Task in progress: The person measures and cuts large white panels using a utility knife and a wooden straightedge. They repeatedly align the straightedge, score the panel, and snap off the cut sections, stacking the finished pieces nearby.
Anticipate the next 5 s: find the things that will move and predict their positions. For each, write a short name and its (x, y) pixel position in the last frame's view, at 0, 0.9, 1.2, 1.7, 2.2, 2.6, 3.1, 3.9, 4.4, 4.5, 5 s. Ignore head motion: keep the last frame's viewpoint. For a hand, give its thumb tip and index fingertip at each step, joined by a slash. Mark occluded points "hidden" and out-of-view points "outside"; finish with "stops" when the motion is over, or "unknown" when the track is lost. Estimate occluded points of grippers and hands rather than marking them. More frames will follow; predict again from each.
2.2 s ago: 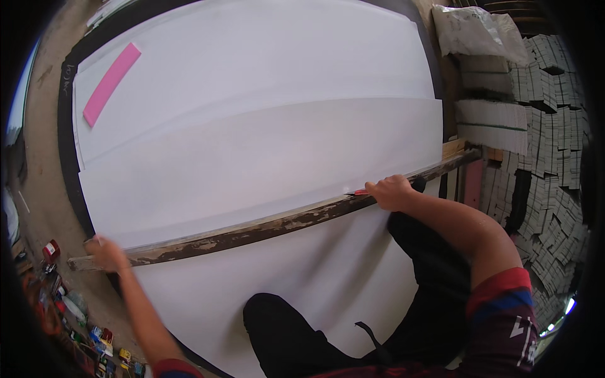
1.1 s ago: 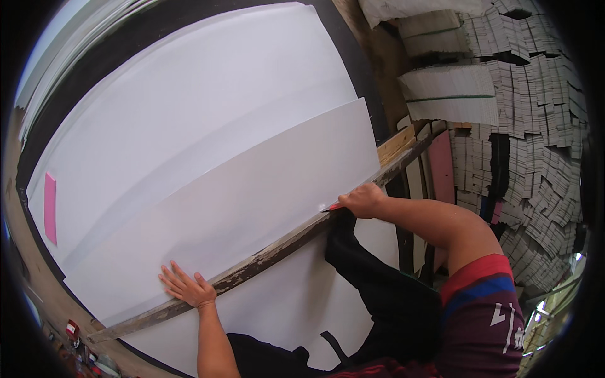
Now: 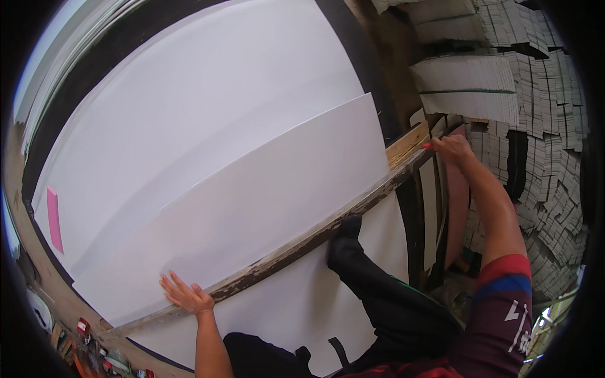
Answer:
red utility knife: (427, 146) (216, 245) (214, 237) (230, 248) (160, 264) (129, 294) (119, 318) (124, 315) (129, 314) (128, 315) (133, 311)
left hand: (192, 282)/(169, 272) (203, 273)/(183, 261) (201, 266)/(180, 255) (212, 273)/(186, 270) (182, 289)/(168, 266) (137, 302)/(121, 293) (122, 310)/(127, 308) (122, 314)/(128, 312) (121, 307)/(125, 309) (122, 308)/(127, 309) (124, 312)/(127, 313)
right hand: (438, 151)/(439, 147) (230, 245)/(229, 243) (228, 239)/(226, 235) (241, 250)/(242, 248) (171, 270)/(170, 263) (139, 299)/(135, 291) (127, 317)/(116, 316) (133, 314)/(122, 312) (138, 314)/(128, 312) (138, 314)/(128, 313) (143, 312)/(134, 308)

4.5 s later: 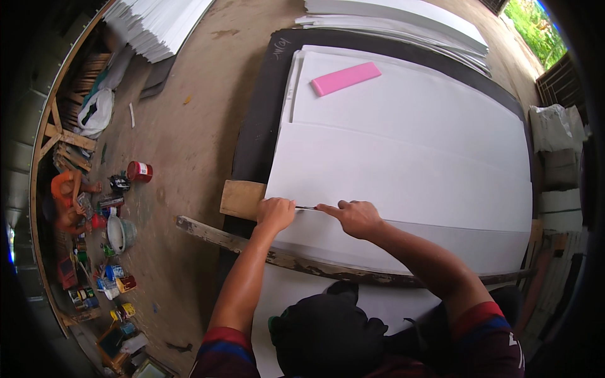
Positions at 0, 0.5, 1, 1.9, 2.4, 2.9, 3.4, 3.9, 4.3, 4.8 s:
red utility knife: (318, 208) (328, 211) (402, 219) (422, 227) (451, 223) (444, 228) (466, 231) (493, 226) (483, 230) (483, 232)
left hand: (294, 201)/(286, 209) (291, 205)/(284, 212) (341, 224)/(323, 219) (365, 234)/(348, 228) (408, 244)/(388, 230) (419, 242)/(405, 234) (419, 243)/(403, 234) (458, 245)/(443, 236) (458, 246)/(449, 241) (458, 246)/(448, 240)
right hand: (344, 215)/(321, 206) (350, 219)/(331, 209) (421, 224)/(404, 214) (436, 231)/(423, 226) (463, 226)/(452, 221) (457, 232)/(444, 227) (477, 235)/(468, 230) (501, 229)/(498, 226) (493, 233)/(485, 230) (492, 234)/(483, 231)

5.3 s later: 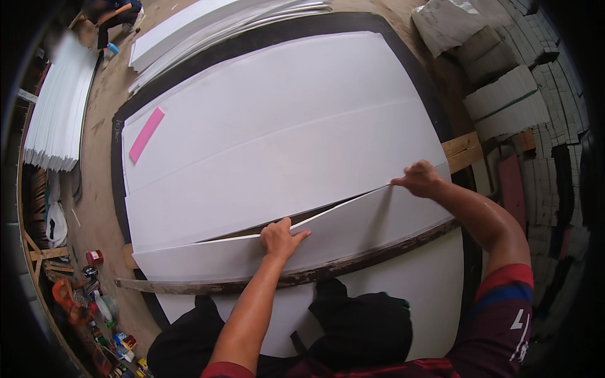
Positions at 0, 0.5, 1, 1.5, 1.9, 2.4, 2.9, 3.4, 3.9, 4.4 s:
red utility knife: (393, 182) (414, 157) (405, 180) (410, 181) (409, 180) (443, 164) (415, 171) (373, 181) (256, 264) (264, 268)
long white panel strip: (291, 168) (291, 168) (291, 168) (291, 168) (291, 168) (291, 168) (291, 168) (291, 168) (291, 168) (282, 156)
left hand: (311, 232)/(287, 232) (362, 218)/(340, 209) (381, 210)/(365, 206) (375, 211)/(359, 212) (374, 212)/(357, 213) (370, 212)/(353, 212) (370, 209)/(353, 206) (285, 219)/(281, 202) (235, 221)/(227, 202) (243, 231)/(227, 200)
right hand: (405, 182)/(393, 183) (431, 158)/(430, 153) (419, 180)/(418, 179) (419, 180)/(419, 180) (415, 181)/(419, 181) (449, 166)/(450, 166) (474, 158)/(475, 157) (387, 186)/(389, 176) (269, 264)/(270, 253) (321, 198)/(312, 182)

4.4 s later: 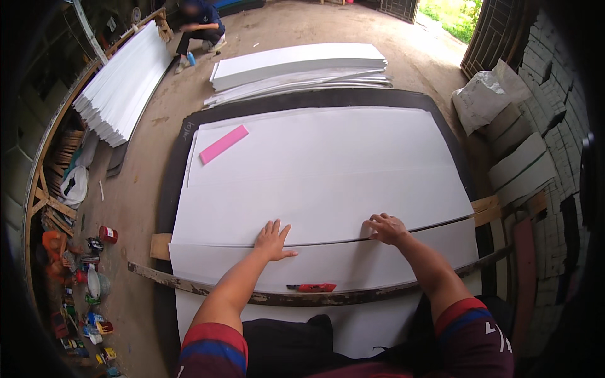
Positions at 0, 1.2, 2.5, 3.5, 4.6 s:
long white panel strip: (326, 208) (322, 173) (323, 108) (307, 58) (300, 59)
left hand: (297, 254)/(287, 224) (261, 192)/(261, 185) (261, 120)/(267, 114) (252, 60)/(266, 55) (268, 83)/(271, 75)
right hand: (372, 237)/(367, 222) (384, 175)/(386, 171) (382, 99)/(372, 96) (366, 63)/(357, 60) (338, 72)/(331, 64)

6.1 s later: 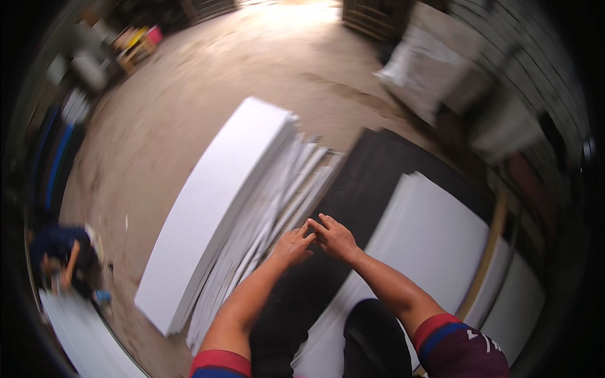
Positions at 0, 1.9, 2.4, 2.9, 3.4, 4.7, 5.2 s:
long dark wooden straightedge: (502, 279) (502, 279) (502, 279) (502, 279) (502, 279) (502, 279) (442, 369)
large white panel: (512, 302) (512, 302) (511, 361) outside outside outside (469, 367)
left hand: (309, 255)/(316, 233) (443, 310)/(454, 305) (441, 310)/(452, 312) (446, 299)/(455, 303) (438, 295)/(445, 305) (423, 289)/(428, 301) (410, 325)/(433, 311)
right hand: (316, 241)/(311, 220) (431, 322)/(442, 320) (419, 349)/(428, 352) (402, 366)/(412, 366) (384, 371)/(394, 372) (366, 358)/(376, 361) (388, 374)/outside

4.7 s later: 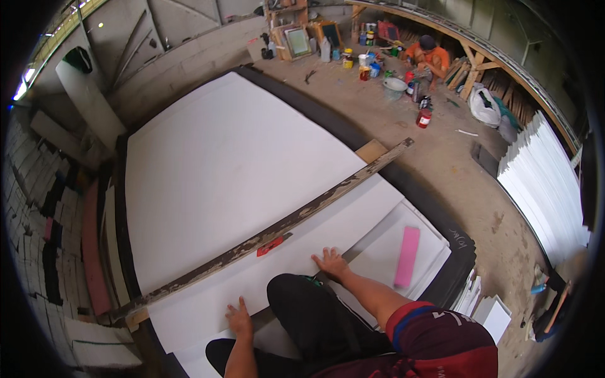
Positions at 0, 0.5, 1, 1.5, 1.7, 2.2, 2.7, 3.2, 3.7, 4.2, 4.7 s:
long dark wooden straightedge: (278, 229) (261, 246) (237, 229) (237, 196) stops
large white panel: (241, 184) (215, 191) (215, 191) (215, 191) (215, 191) (239, 190) (241, 190) (236, 185) stops
pink rectangular template: (407, 256) (407, 256) (407, 256) (407, 256) (407, 256) (407, 256) (407, 256) (407, 256) (407, 248) (301, 239) (197, 275)
left hand: (243, 315)/(240, 297) (268, 289)/(238, 283) (276, 295)/(245, 292) (276, 295)/(244, 290) (275, 297)/(241, 287) (266, 315)/(252, 292) (263, 312)/(256, 294) (261, 274)/(254, 274) (344, 255)/(340, 251) (271, 231)/(267, 227) (194, 290)/(193, 290)
right hand: (323, 264)/(314, 254) (307, 234)/(295, 221) (279, 201)/(266, 195) (291, 203)/(287, 191) (315, 242)/(312, 225) (336, 257)/(320, 249) (334, 259)/(321, 250) (344, 274)/(344, 256) (387, 273)/(398, 260) (329, 253)/(321, 241) (232, 246)/(231, 230)

